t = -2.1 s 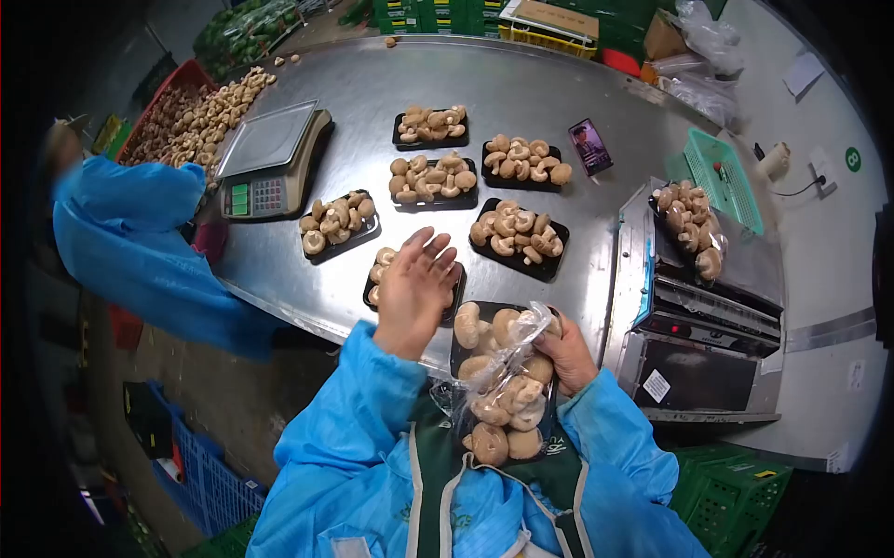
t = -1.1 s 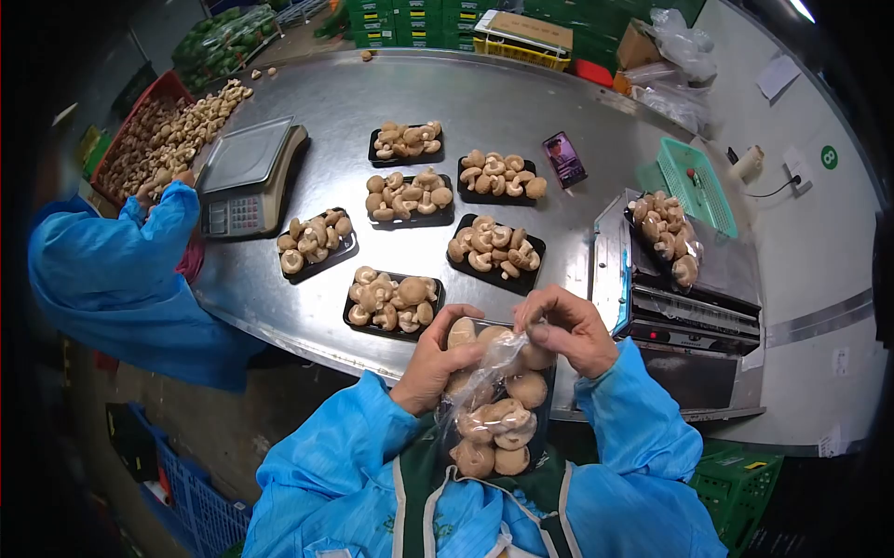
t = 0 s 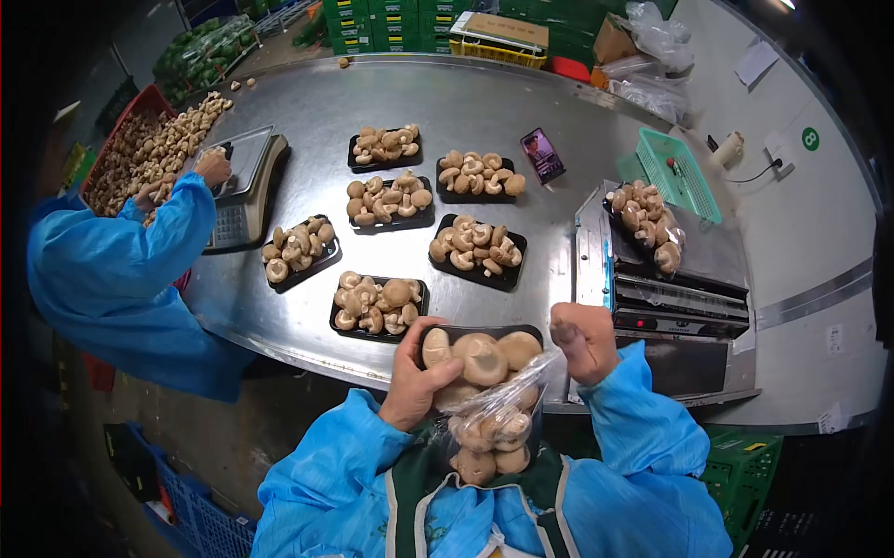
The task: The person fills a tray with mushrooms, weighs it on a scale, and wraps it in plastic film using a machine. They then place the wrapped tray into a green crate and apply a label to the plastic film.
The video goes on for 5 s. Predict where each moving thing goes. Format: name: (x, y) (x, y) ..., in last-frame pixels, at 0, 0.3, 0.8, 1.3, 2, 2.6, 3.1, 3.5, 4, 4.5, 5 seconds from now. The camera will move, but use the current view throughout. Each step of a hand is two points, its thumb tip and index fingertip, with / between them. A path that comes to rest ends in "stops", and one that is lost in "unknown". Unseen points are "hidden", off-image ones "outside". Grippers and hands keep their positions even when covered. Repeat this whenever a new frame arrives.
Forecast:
black tray of large mushrooms: (483, 400) (485, 398) (502, 396) (489, 393) (463, 372) (440, 371) (440, 391) (432, 392) (451, 374) (433, 348) (428, 342)
crumpled clear plastic film: (503, 400) (504, 414) (512, 413) (471, 414) (434, 442) (480, 429) (481, 449) (492, 437) (492, 437) (502, 413) (509, 419)
left hand: (467, 364)/(456, 328) (456, 356)/(448, 325) (483, 342)/(478, 321) (481, 333)/(472, 317) (429, 313)/(435, 311) (396, 319)/(401, 296) (382, 351)/(382, 327) (375, 352)/(380, 329) (394, 334)/(411, 318) (366, 306)/(396, 294) (352, 303)/(374, 286)
right hand: (551, 329)/(558, 340) (560, 387)/(559, 392) (546, 429)/(560, 395) (487, 411)/(500, 390) (483, 473)/(487, 464) (512, 355)/(510, 349) (521, 373)/(520, 377) (539, 399)/(530, 398) (518, 354)/(520, 354) (568, 379)/(570, 381) (575, 408)/(575, 406)

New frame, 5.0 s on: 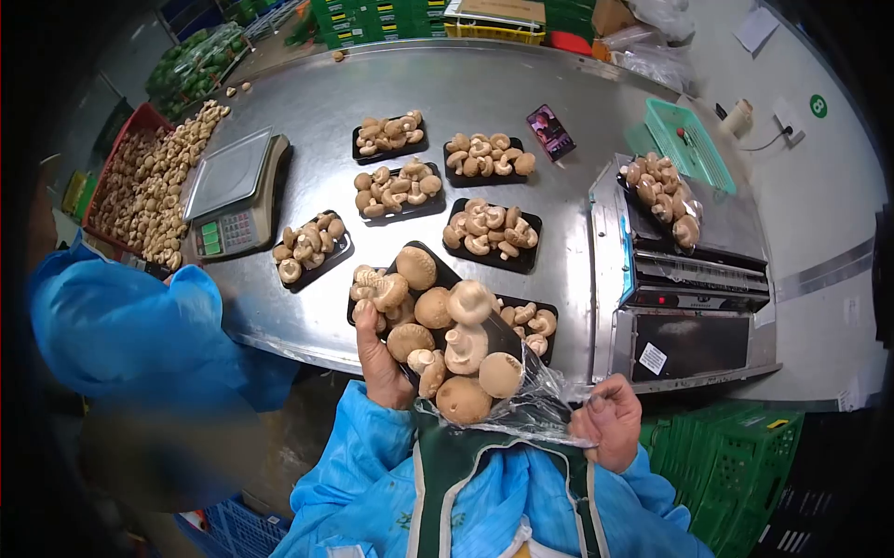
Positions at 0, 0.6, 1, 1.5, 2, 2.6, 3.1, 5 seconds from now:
black tray of large mushrooms: (447, 335) (388, 333) (360, 329) (350, 333) (314, 304) (279, 317) (255, 296) (255, 292)
crumpled clear plastic film: (534, 410) (443, 403) (434, 392) (439, 380) (431, 406) (468, 373) (461, 369) hidden
left hand: (365, 301)/(387, 281) (313, 300)/(331, 288) (286, 304)/(303, 288) (270, 319)/(288, 299) (251, 308)/(263, 288) (227, 330)/(235, 322) (218, 305)/(223, 305) unknown
right hand: (600, 396)/(600, 394) (474, 373)/(455, 348) (451, 339)/(436, 311) (468, 349)/(458, 342) (483, 418)/(471, 415) (505, 394)/(504, 388) (487, 376)/(485, 372) unknown

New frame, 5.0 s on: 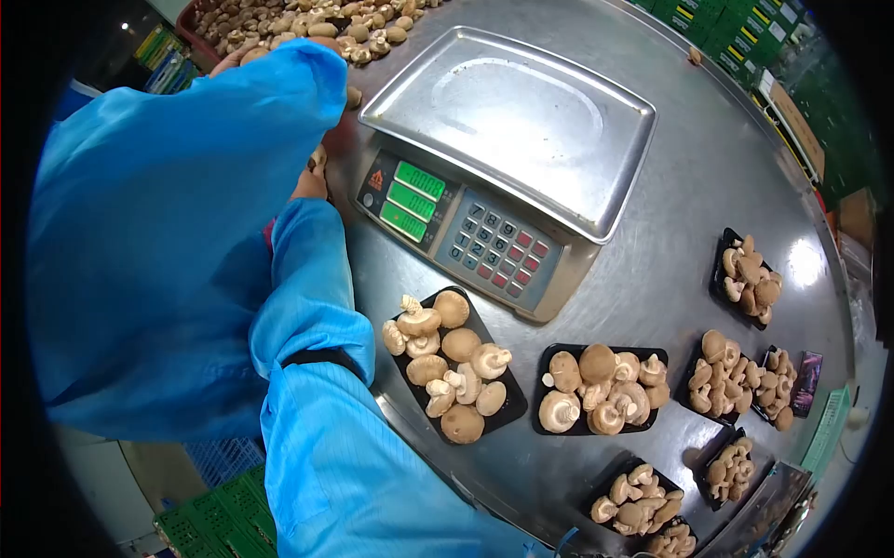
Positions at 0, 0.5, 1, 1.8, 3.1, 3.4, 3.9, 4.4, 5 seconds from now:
black tray of large mushrooms: (455, 365) (455, 365) (455, 365) (457, 364) (660, 345) (670, 326) (623, 173) (607, 156) (600, 147)
large brown mushroom: hidden (365, 316) (477, 362) hidden (710, 338) (716, 319) (661, 145) (635, 137) (627, 134)
small pale mushroom: (490, 360) (490, 360) (536, 353) (476, 329) hidden hidden hidden hidden hidden
brown mushroom with stem: hidden hidden hidden hidden (661, 222) (664, 217) (551, 70) (515, 120) (472, 106)
round brown mushroom: hidden hidden hidden hidden (710, 271) (721, 254) (646, 83) (637, 105) (631, 100)

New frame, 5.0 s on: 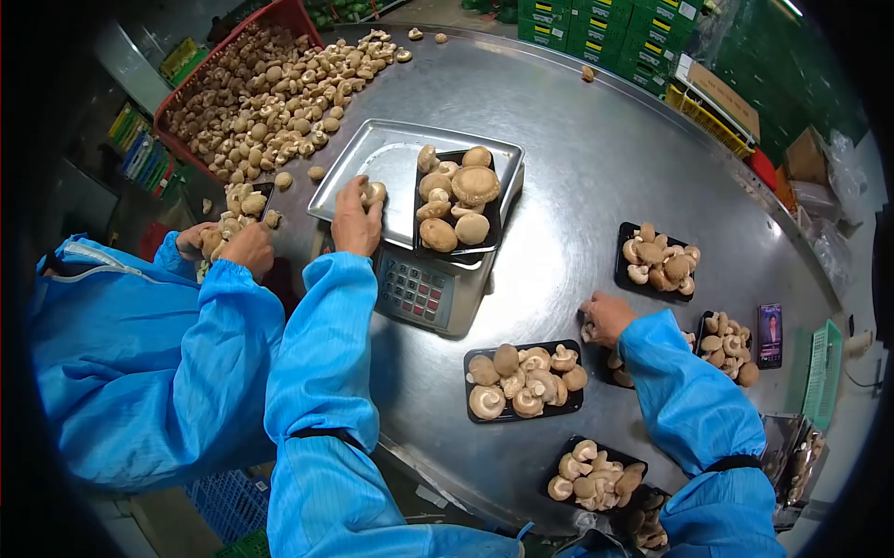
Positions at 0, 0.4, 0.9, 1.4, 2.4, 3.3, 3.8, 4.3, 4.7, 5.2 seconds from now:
black tray of large mushrooms: (457, 201) (457, 201) (457, 201) (457, 201) (812, 452) (815, 486) (813, 481) (809, 474) stops
wrapped tray of mushrooms: (803, 463) (803, 463) (803, 463) (803, 463) (803, 463) (803, 463) (803, 463) (808, 479) (800, 463) (810, 504)
large brown mushroom: (475, 184) (475, 184) (475, 184) (475, 184) (817, 455) (817, 491) (815, 487) stops
brown mushroom with stem: (372, 194) (436, 173) hidden hidden hidden hidden hidden hidden hidden hidden
round brown mushroom: (476, 158) (476, 158) (423, 133) hidden hidden hidden hidden hidden hidden hidden
left hand: (379, 199)/(365, 173) (434, 188)/(424, 150) (413, 157)/(406, 118) (395, 159)/(397, 171) (824, 450)/(826, 432) unknown
right hand: (589, 328)/(584, 313) (593, 291)/(593, 284) (547, 210)/(538, 201) (526, 220)/(521, 211) (794, 502)/(805, 484) (806, 511)/(813, 502) unknown

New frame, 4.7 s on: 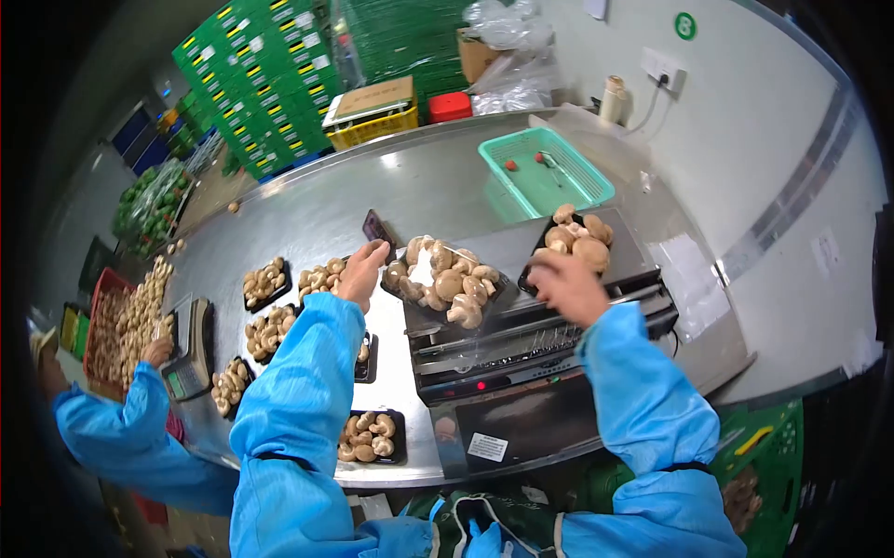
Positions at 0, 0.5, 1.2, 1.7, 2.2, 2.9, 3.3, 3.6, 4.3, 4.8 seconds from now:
black tray of large mushrooms: (570, 248) (570, 248) (570, 248) (570, 248) (570, 248) (570, 248) (545, 248) (518, 267) (513, 274) (529, 273)
wrapped tray of mushrooms: (443, 279) (466, 296) (766, 553) (727, 540) (744, 535) stops
sheet of clear plastic film: (510, 346) (510, 346) (510, 346) (510, 346) (510, 346) (510, 346) (510, 346) (510, 346) (510, 346) (541, 338)
large brown mushroom: (590, 254) (590, 254) (590, 254) (590, 254) (590, 254) (590, 254) (552, 256) (518, 277) (511, 284) (532, 283)
left hand: (384, 245)/(384, 243) (388, 252)/(406, 239) (798, 523)/(806, 505) (773, 464)/(773, 454) (465, 378)/(472, 358) (355, 276)/(369, 265) (503, 211)/(488, 211) (484, 221)/(475, 223) (451, 253)/(450, 257) (447, 354)/(476, 340)
right hand: (538, 268)/(535, 263) (524, 324)/(544, 300) outside/(754, 556) (715, 557)/(713, 553) (783, 463)/(781, 449) (589, 281)/(587, 270) (610, 226)/(607, 223) (580, 242)/(572, 240) (592, 253)/(583, 247) (629, 309)/(610, 308)

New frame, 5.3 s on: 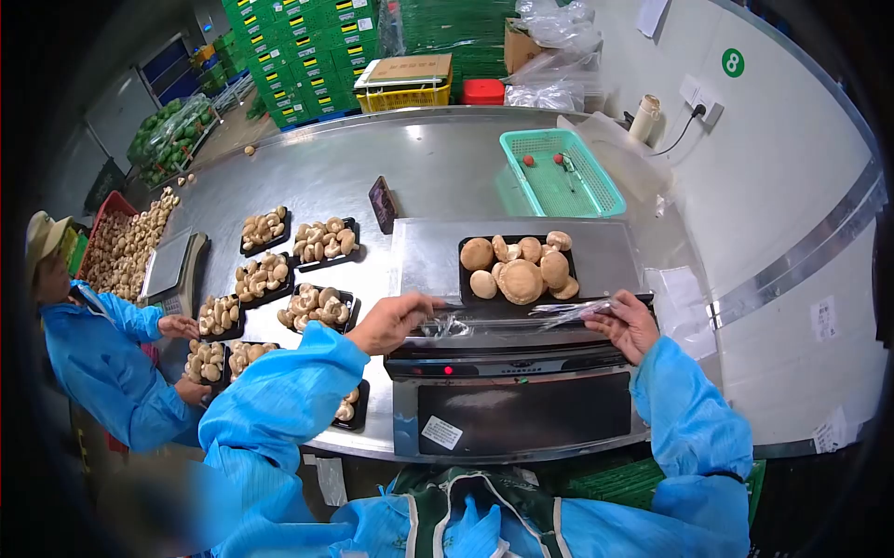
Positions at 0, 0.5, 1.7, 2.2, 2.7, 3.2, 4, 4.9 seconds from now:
black tray of large mushrooms: (518, 269) (518, 269) (509, 425) (506, 415) (511, 462) (505, 506) outside hidden
sheet of clear plastic film: (514, 321) (543, 163) (508, 424) (502, 406) (510, 442) (504, 492) outside hidden
large brown mushroom: (520, 280) (520, 280) (508, 447) (502, 432) (503, 475) (487, 520) hidden hidden
left hand: (423, 322)/(425, 320) (428, 173)/(455, 154) (443, 404)/(459, 411) (412, 392)/(436, 399) (441, 405)/(432, 407) (512, 464)/(513, 471) outside outside
right hand: (616, 303)/(613, 306) (645, 195)/(633, 173) (579, 392)/(568, 405) (584, 401)/(574, 413) (593, 469)/(581, 482) (523, 527)/(523, 508) outside unknown

